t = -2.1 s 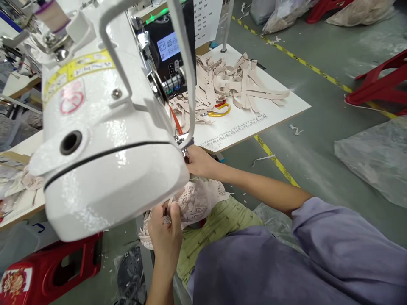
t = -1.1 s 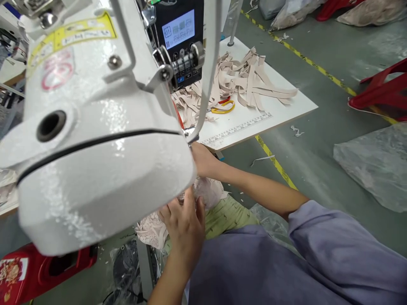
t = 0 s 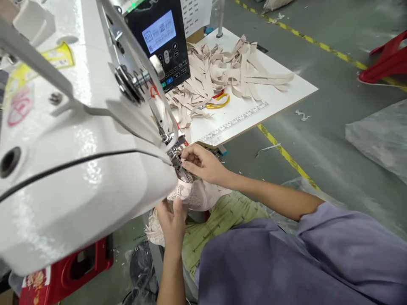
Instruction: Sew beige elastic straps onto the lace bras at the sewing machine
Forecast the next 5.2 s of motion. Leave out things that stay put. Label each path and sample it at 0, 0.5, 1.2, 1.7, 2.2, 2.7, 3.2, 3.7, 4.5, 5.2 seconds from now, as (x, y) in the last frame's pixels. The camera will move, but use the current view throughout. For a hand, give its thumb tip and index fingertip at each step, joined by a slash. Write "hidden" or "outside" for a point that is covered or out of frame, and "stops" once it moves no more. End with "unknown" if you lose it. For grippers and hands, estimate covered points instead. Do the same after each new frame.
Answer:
beige lace bra: (194, 194) (192, 198) (194, 200) (225, 224) (210, 225) (195, 225) (199, 221) (201, 218) (183, 215) (182, 218)
left hand: (177, 197)/(163, 186) (170, 200)/(163, 191) (164, 206)/(160, 196) (185, 222)/(189, 213) (160, 218)/(170, 219) (55, 256)/(61, 261) (185, 224)/(190, 233) (196, 222)/(198, 226) (198, 223)/(202, 230) (189, 214)/(186, 205)
right hand: (182, 164)/(183, 160) (185, 185)/(189, 174) (182, 185)/(187, 175) (212, 202)/(207, 200) (208, 222)/(205, 217) (218, 204)/(217, 201) (193, 221)/(191, 217) (199, 203)/(203, 204) (203, 225)/(198, 211) (199, 219)/(194, 219)

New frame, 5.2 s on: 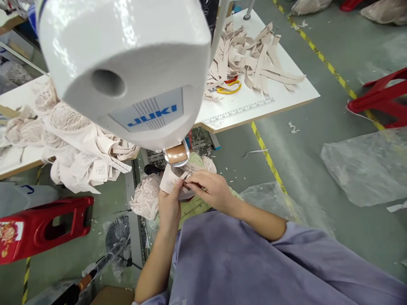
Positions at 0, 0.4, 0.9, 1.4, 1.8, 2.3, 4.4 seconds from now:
beige lace bra: (175, 181) (175, 182) (180, 182) (180, 180) (183, 178) (185, 177) (176, 162)
left hand: (182, 179)/(179, 173) (186, 182)/(183, 174) (190, 185)/(189, 181) (190, 183)/(189, 180) (193, 186)/(194, 185) (196, 185)/(196, 181) (175, 177)/(176, 162)
right hand: (191, 183)/(185, 184) (190, 180)/(188, 181) (196, 185)/(195, 186) (197, 183)/(195, 183) (203, 183)/(203, 179) (200, 185)/(198, 186) (185, 151)/(190, 154)

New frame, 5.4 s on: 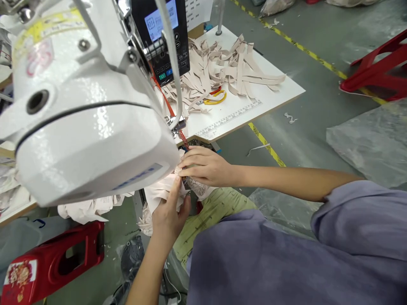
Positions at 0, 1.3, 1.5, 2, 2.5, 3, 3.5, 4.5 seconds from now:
beige lace bra: (172, 186) (186, 184) (187, 184) (184, 182) (185, 184) (175, 191) (208, 190) (192, 197)
left hand: (183, 196)/(176, 178) (183, 189)/(170, 173) (183, 189)/(170, 172) (187, 189)/(172, 171) (187, 190)/(171, 171) (205, 198)/(173, 185) (206, 217)/(204, 205) (186, 197)/(189, 205)
right hand: (187, 173)/(180, 176) (168, 153)/(160, 148) (167, 154)/(159, 147) (171, 152)/(165, 148) (171, 153)/(168, 139) (189, 183)/(189, 174) unknown

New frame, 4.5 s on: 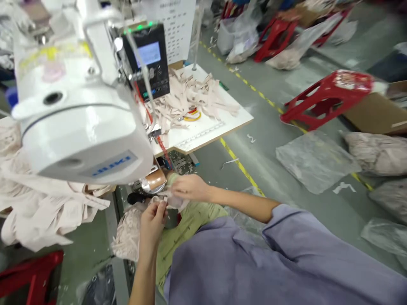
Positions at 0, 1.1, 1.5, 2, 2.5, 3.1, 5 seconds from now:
beige lace bra: (170, 202) (177, 192) (170, 199) (169, 201) (167, 205) (164, 205) (174, 218)
red and yellow scissors: (190, 114) (187, 125) (212, 140) (200, 202) (193, 204) (185, 208) (194, 113)
left hand: (165, 201)/(167, 210) (164, 201)/(167, 205) (161, 205)/(164, 211) (161, 202)/(165, 209) (160, 207)/(163, 214) (157, 207)/(161, 215) (202, 250)/(166, 202)
right hand: (174, 183)/(172, 183) (191, 130)/(187, 117) (212, 148)/(213, 133) (205, 208)/(196, 196) (197, 210)/(189, 201) (187, 217)/(178, 204) (171, 192)/(171, 197)

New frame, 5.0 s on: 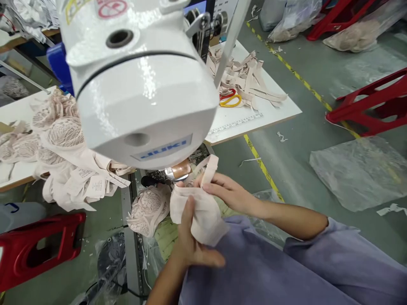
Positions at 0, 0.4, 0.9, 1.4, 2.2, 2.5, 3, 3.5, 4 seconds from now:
beige lace bra: (198, 212) (176, 183) (175, 182) (178, 181) (178, 181) (177, 182) (177, 181) (179, 180) (212, 194)
left hand: (225, 250)/(188, 194) (198, 198)/(186, 173) (191, 196)/(180, 173) (188, 192)/(176, 170) (183, 191)/(174, 171) (183, 193)/(174, 174) (187, 192)/(178, 171) (193, 194)/(164, 172) (238, 232)/(214, 198)
right hand: (200, 185)/(198, 190) (186, 154)/(184, 151) (180, 148)/(179, 150) (180, 145)/(179, 148) unknown

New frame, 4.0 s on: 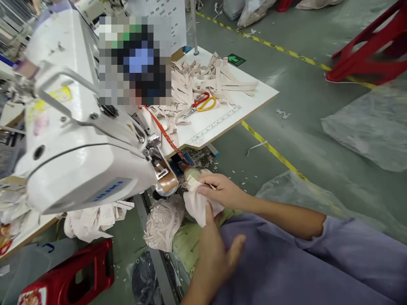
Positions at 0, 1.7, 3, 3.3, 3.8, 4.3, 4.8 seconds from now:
beige lace bra: (200, 202) (218, 216) (190, 247) (211, 221) (224, 208) (214, 200) (212, 205)
right hand: (196, 190)/(200, 195) (234, 206)/(219, 197) (181, 226)/(185, 223) (203, 217)/(207, 211) (229, 192)/(229, 189) (229, 162)/(227, 161) (212, 90)/(215, 91)

